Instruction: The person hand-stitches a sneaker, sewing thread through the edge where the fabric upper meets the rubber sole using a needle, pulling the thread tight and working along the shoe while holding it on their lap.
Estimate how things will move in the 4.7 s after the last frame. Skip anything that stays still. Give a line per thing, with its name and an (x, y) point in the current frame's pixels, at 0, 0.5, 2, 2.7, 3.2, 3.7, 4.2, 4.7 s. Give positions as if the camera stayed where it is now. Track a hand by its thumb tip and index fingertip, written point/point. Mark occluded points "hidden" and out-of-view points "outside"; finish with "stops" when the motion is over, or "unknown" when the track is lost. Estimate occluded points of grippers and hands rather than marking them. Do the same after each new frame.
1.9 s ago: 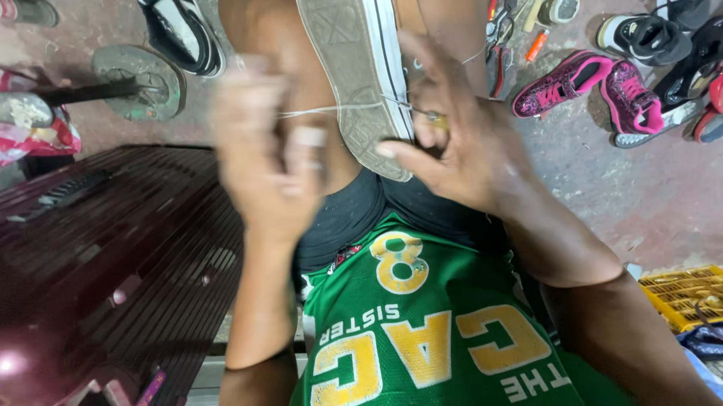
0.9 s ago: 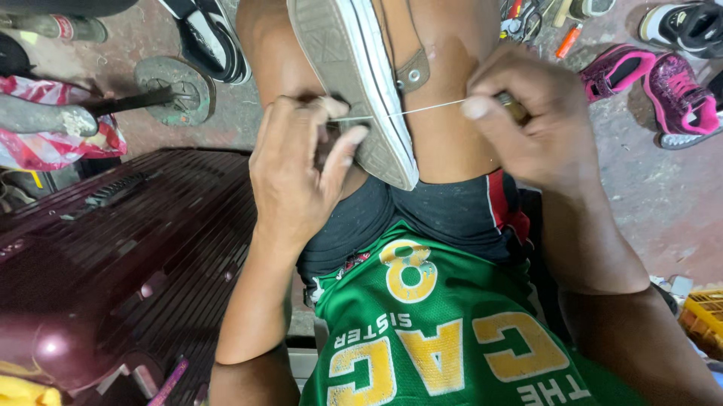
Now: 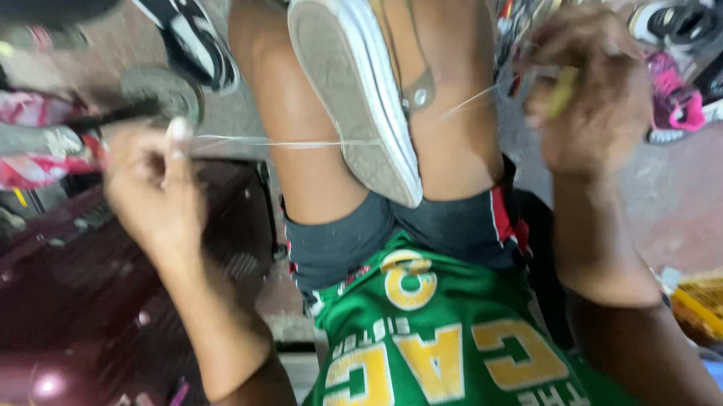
brown canvas sneaker with white-edged rubber sole: (361, 99) (357, 88) (375, 91) (390, 86) (387, 76) (386, 81) (386, 71) (371, 69)
stitching awl with yellowish handle: (558, 92) (465, 154) (474, 110) (473, 100) (453, 98) (467, 87) (481, 77) (532, 102)
white sewing thread: (322, 143) (365, 125) (370, 127) (377, 136) (385, 121) (394, 116) (394, 103) (439, 92)
left hand: (197, 124)/(193, 150) (396, 146)/(348, 94) (404, 141)/(355, 84) (345, 155)/(332, 156) (363, 115)/(372, 102) (377, 114)/(364, 105) (419, 121)/(376, 96) (429, 130)/(391, 93)
right hand: (622, 36)/(555, 51) (431, 140)/(410, 118) (436, 117)/(429, 106) (444, 109)/(447, 104) (443, 107)/(437, 93) (427, 119)/(448, 104) (439, 106)/(506, 88) (474, 99)/(545, 101)

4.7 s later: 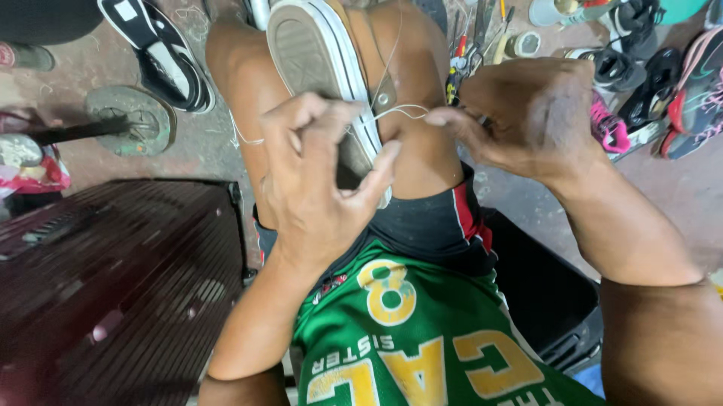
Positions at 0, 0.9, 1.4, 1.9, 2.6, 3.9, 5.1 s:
brown canvas sneaker with white-edged rubber sole: (339, 90) (333, 101) (334, 94) (341, 101) (343, 103) (338, 106) (330, 108)
stitching awl with yellowish handle: (480, 120) (407, 110) (409, 137) (419, 132) (435, 124) (438, 145) (453, 127)
white sewing thread: (400, 111) (327, 131) (358, 129) (418, 72) (347, 130) (337, 129) (381, 138)
left hand: (391, 142)/(355, 106) (302, 134)/(293, 99) (385, 150)/(354, 61) (399, 164)/(331, 60) (322, 156)/(303, 147) (339, 153)/(302, 118) (339, 148)/(310, 132)
right hand: (431, 116)/(491, 119) (390, 119)/(398, 109) (377, 153)/(382, 129) (652, 30)/(648, 16) (394, 167)/(405, 92) (396, 191)/(411, 79) (418, 141)/(433, 135)

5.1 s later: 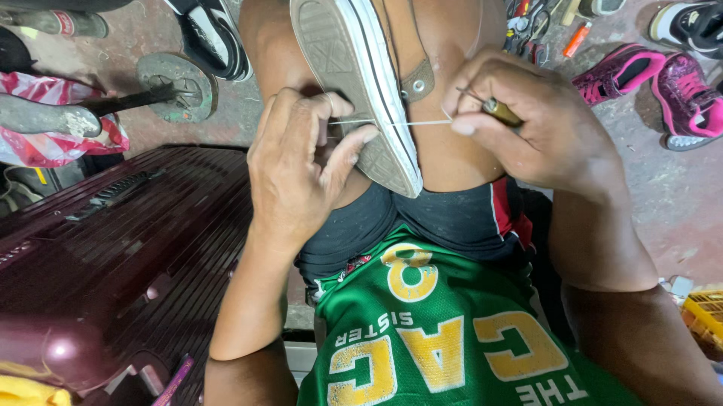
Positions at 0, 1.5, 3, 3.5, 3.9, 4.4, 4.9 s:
brown canvas sneaker with white-edged rubber sole: (364, 88) (370, 86) (375, 87) (383, 85) (375, 86) stops
stitching awl with yellowish handle: (499, 112) (458, 139) (656, 105) (521, 166) (465, 156) (443, 141) (459, 125)
white sewing thread: (416, 123) (365, 120) (455, 94) (453, 114) (354, 117) stops
left hand: (371, 131)/(341, 114) (385, 125)/(322, 127) (399, 130)/(301, 25) (394, 145)/(329, 28) (401, 146)/(322, 31) (400, 152)/(322, 35) (406, 146)/(326, 32)
right hand: (457, 127)/(475, 120) (422, 137)/(429, 129) (713, 48)/(682, 71) (497, 143)/(476, 125) (436, 139)/(413, 117) (449, 144)/(418, 117) (450, 119)/(420, 102)

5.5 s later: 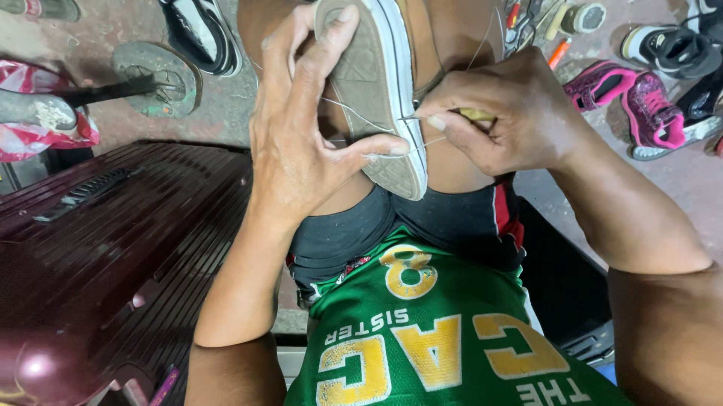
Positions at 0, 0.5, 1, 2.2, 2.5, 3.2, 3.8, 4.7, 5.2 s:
stitching awl with yellowish handle: (469, 115) (458, 111) hidden (446, 111) (464, 113) (435, 95) (426, 102) (495, 105) (531, 107)
white sewing thread: (361, 118) (361, 118) (361, 118) (361, 118) (361, 118) (374, 121) (384, 127) (401, 115) (436, 102)
left hand: (397, 156)/(340, 32) (400, 156)/(332, 31) (408, 153)/(337, 32) (398, 154)/(333, 21) (393, 153)/(330, 72) (345, 140)/(337, 132) (352, 119)/(363, 105) (391, 117)/(373, 103) (420, 127)/(373, 85)
right hand: (436, 120)/(430, 112) (422, 118)/(420, 113) (414, 125)/(452, 112) (418, 110)/(425, 111) (427, 119)/(431, 111) (432, 104)/(440, 92) (441, 113)/(435, 98) (424, 116)/(481, 98) (484, 92)/(541, 101)

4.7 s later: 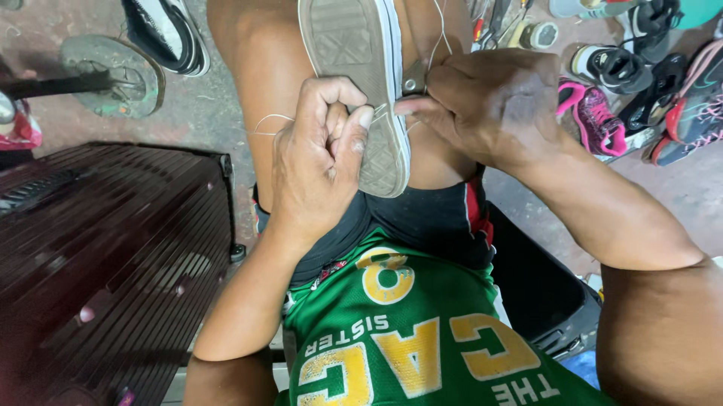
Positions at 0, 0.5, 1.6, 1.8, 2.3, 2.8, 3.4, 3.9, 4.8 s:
brown canvas sneaker with white-edged rubber sole: (359, 81) (360, 81) (350, 86) (355, 87) (343, 87) (353, 82) (360, 95) (371, 98) (370, 90)
stitching awl with yellowish handle: (469, 106) (501, 109) (425, 147) (501, 153) (429, 156) (532, 155) (488, 77) (481, 94) (468, 129)
white sewing thread: (380, 113) (415, 102) (394, 138) (429, 152) (360, 127) (451, 150) (437, 117) (446, 35) (387, 131)
left hand: (369, 116)/(351, 101) (398, 125)/(354, 79) (301, 108)/(298, 58) (344, 118)/(359, 59) (335, 111)/(320, 49) (388, 148)/(390, 60) (407, 161)/(377, 54) (416, 148)/(384, 30) (344, 136)/(322, 80)
right hand: (401, 116)/(455, 100) (457, 94)/(509, 104) (401, 147)/(400, 135) (470, 166)/(466, 168) (405, 156)/(402, 118) (485, 145)/(493, 144) (461, 61)/(476, 63) (674, 13)/outside (459, 135)/(452, 62)

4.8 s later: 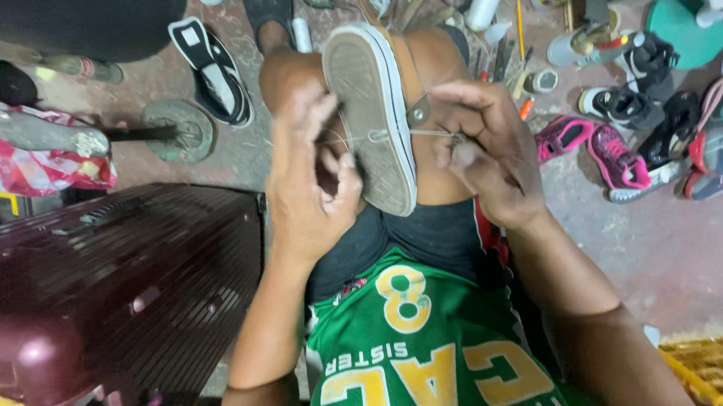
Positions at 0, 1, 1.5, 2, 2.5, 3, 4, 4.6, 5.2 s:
brown canvas sneaker with white-edged rubber sole: (375, 115) (369, 125) (364, 121) (350, 119) (357, 122) (351, 127) (355, 123) (351, 122) (361, 120)
stitching awl with yellowish handle: (459, 141) (419, 149) (459, 165) (396, 118) (411, 133) (472, 127) (520, 118) (434, 169) (419, 151)
white sewing thread: (382, 135) (321, 152) (355, 141) (339, 124) (359, 132) (397, 130) (316, 134) (339, 128) (339, 128)
left hand: (355, 155)/(335, 107) (244, 165)/(219, 209) (367, 161)/(341, 142) (316, 123)/(294, 162) (358, 153)/(340, 132) (358, 156)/(306, 159) (200, 144)/(122, 113) (370, 164)/(320, 56) (382, 157)/(329, 53)
right hand: (452, 147)/(440, 87) (378, 159)/(390, 121) (409, 204)/(420, 91) (360, 168)/(378, 79) (391, 142)/(395, 125) (437, 131)/(446, 140) (534, 83)/(507, 82) (403, 155)/(386, 133) (422, 156)/(399, 127)

